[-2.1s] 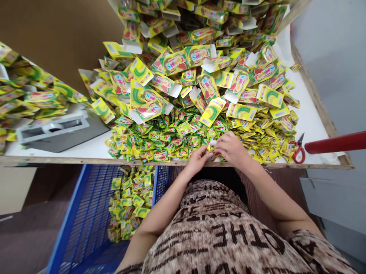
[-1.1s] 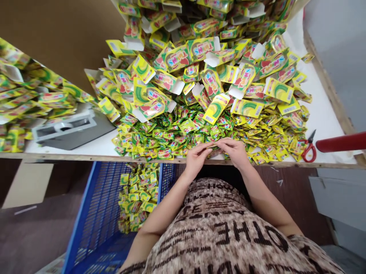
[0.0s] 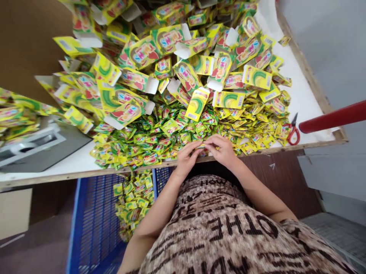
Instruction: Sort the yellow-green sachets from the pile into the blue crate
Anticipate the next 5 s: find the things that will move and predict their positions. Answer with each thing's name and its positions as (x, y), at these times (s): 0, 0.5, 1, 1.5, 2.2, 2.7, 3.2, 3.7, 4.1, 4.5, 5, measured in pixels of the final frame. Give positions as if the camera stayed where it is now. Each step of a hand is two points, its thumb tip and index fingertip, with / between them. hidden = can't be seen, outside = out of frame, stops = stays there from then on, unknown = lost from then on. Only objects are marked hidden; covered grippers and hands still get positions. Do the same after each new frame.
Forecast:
yellow-green watermelon carton: (203, 148) (201, 148) (197, 147) (144, 209) hidden hidden hidden hidden hidden hidden hidden
yellow-green watermelon carton: (124, 114) (124, 114) (124, 114) (124, 114) (120, 114) (195, 146) (201, 143) (197, 146) (199, 148) (199, 147) (204, 147)
bunch of yellow-green sachets: hidden hidden hidden hidden hidden (210, 131) (211, 138) (203, 141) hidden hidden hidden
left hand: (202, 151)/(202, 143) (198, 150)/(200, 144) (199, 147)/(200, 139) (148, 206)/(151, 200) (132, 120)/(111, 112) (197, 151)/(199, 139) (203, 145)/(199, 139) (202, 149)/(198, 144) (204, 150)/(201, 147) (204, 149)/(202, 146) (198, 146)/(202, 146)
right hand: (205, 145)/(203, 146) (204, 150)/(200, 148) (241, 155)/(238, 145) (184, 135)/(181, 137) (178, 142)/(174, 139) (206, 136)/(208, 127) (209, 140)/(205, 136) (203, 141)/(198, 138) (202, 142)/(200, 141) (202, 144)/(196, 143) (210, 143)/(209, 143)

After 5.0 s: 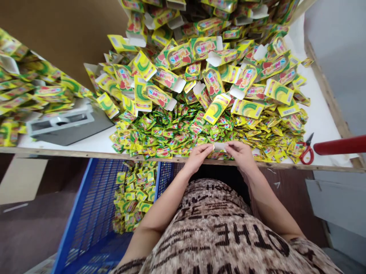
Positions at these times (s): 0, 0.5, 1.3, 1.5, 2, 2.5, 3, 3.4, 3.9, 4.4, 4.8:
yellow-green watermelon carton: (218, 149) (215, 148) (217, 152) (218, 154) (172, 179) hidden hidden hidden hidden hidden hidden
bunch of yellow-green sachets: hidden hidden hidden hidden hidden (195, 129) (204, 146) (210, 149) (211, 151) (219, 137) (216, 141)
left hand: (213, 147)/(216, 148) (212, 146)/(213, 140) (212, 157)/(217, 151) (214, 159)/(220, 152) (179, 174)/(182, 168) (158, 163)/(160, 161) (206, 145)/(201, 143) (211, 151)/(210, 147) (207, 147)/(206, 148) (205, 133)/(201, 131) (215, 144)/(213, 140)
right hand: (225, 146)/(224, 146) (218, 145)/(216, 142) (219, 154)/(215, 152) (227, 160)/(221, 155) (257, 158)/(259, 157) (188, 132)/(195, 131) (205, 148)/(206, 146) (211, 152)/(211, 146) (210, 153)/(212, 153) (218, 140)/(218, 139) (214, 143)/(215, 142)

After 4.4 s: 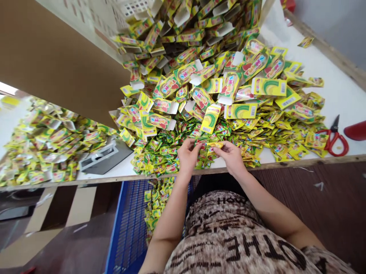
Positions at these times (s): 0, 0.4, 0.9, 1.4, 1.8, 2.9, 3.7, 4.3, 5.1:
yellow-green watermelon carton: (210, 119) (210, 119) (210, 117) (213, 143) (217, 153) (222, 158) (216, 156) (207, 158) hidden
bunch of yellow-green sachets: (215, 145) (214, 149) (227, 143) (236, 133) hidden hidden hidden hidden hidden
left hand: (202, 144)/(199, 143) (212, 153)/(211, 149) (213, 129)/(210, 124) (210, 148)/(209, 145) (219, 159)/(217, 154) (215, 158)/(222, 155) (215, 153)/(214, 152) (203, 159)/(201, 153) (196, 158)/(197, 153)
right hand: (213, 149)/(216, 147) (212, 152)/(214, 150) (224, 147)/(225, 146) (229, 137)/(231, 133) (221, 157)/(218, 156) (225, 161)/(226, 156) (217, 153)/(217, 152) (240, 146)/(240, 144) (202, 154)/(201, 147)

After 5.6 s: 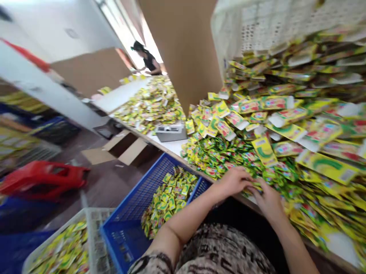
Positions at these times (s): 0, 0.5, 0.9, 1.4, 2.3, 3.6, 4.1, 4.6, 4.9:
yellow-green watermelon carton: (265, 151) (259, 141) (264, 189) (264, 191) (261, 192) (185, 199) hidden hidden hidden
bunch of yellow-green sachets: (255, 185) (259, 198) hidden hidden hidden hidden hidden hidden hidden
bunch of yellow-green sachets: hidden hidden hidden hidden hidden hidden (311, 209) (266, 183) (264, 184)
left hand: (251, 181)/(252, 180) (259, 149)/(263, 144) (270, 198)/(263, 194) (269, 201)/(269, 191) (262, 188)/(263, 181) (190, 196)/(188, 195) (247, 174)/(248, 170) (240, 173)/(244, 172) (241, 171)/(244, 171)
right hand: (249, 187)/(250, 182) (260, 204)/(259, 199) (273, 192)/(271, 183) (270, 195)/(265, 193) (269, 190)/(265, 186) (302, 205)/(307, 201) (306, 204)/(314, 206) (259, 184)/(264, 181) (262, 185)/(267, 182)

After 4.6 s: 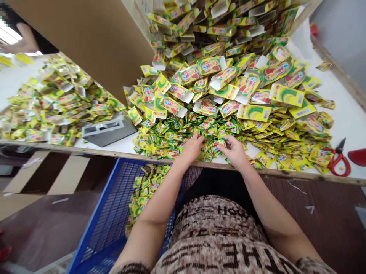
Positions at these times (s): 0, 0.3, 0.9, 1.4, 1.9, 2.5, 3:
bunch of yellow-green sachets: (221, 144) (220, 145) (214, 145) (275, 138) (260, 147) (229, 158) (228, 158)
left hand: (202, 145)/(205, 143) (202, 143)/(205, 142) (212, 145)/(210, 146) (215, 144)/(217, 142) (230, 155)/(234, 150) (214, 140)/(214, 140) (210, 110)/(205, 113)
right hand: (216, 147)/(220, 143) (218, 147)/(222, 143) (214, 147)/(218, 144) (270, 138)/(275, 136) (259, 148)/(260, 147) (226, 153)/(232, 151) (227, 152)/(231, 153)

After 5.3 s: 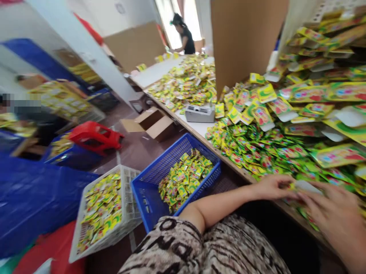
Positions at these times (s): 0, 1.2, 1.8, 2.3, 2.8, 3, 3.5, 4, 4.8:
yellow-green watermelon carton: (301, 190) (314, 193) (296, 180) hidden hidden hidden hidden hidden hidden
bunch of yellow-green sachets: hidden hidden hidden (357, 233) (363, 238) (360, 237) (329, 212) (325, 213) (338, 219)
left hand: (308, 200)/(300, 190) (298, 188)/(300, 185) (277, 171)/(280, 161) (203, 167)/(200, 164) (317, 219)/(307, 201) (313, 219)/(311, 200) (298, 205)/(309, 195) (315, 208)/(321, 203) (345, 165)/(338, 143)
right hand: (302, 196)/(295, 193) (305, 191)/(304, 189) outside (351, 232)/(365, 235) (361, 243)/outside (359, 241)/(357, 229) (350, 220)/(353, 218) (330, 217)/(327, 206) (332, 215)/(337, 227)

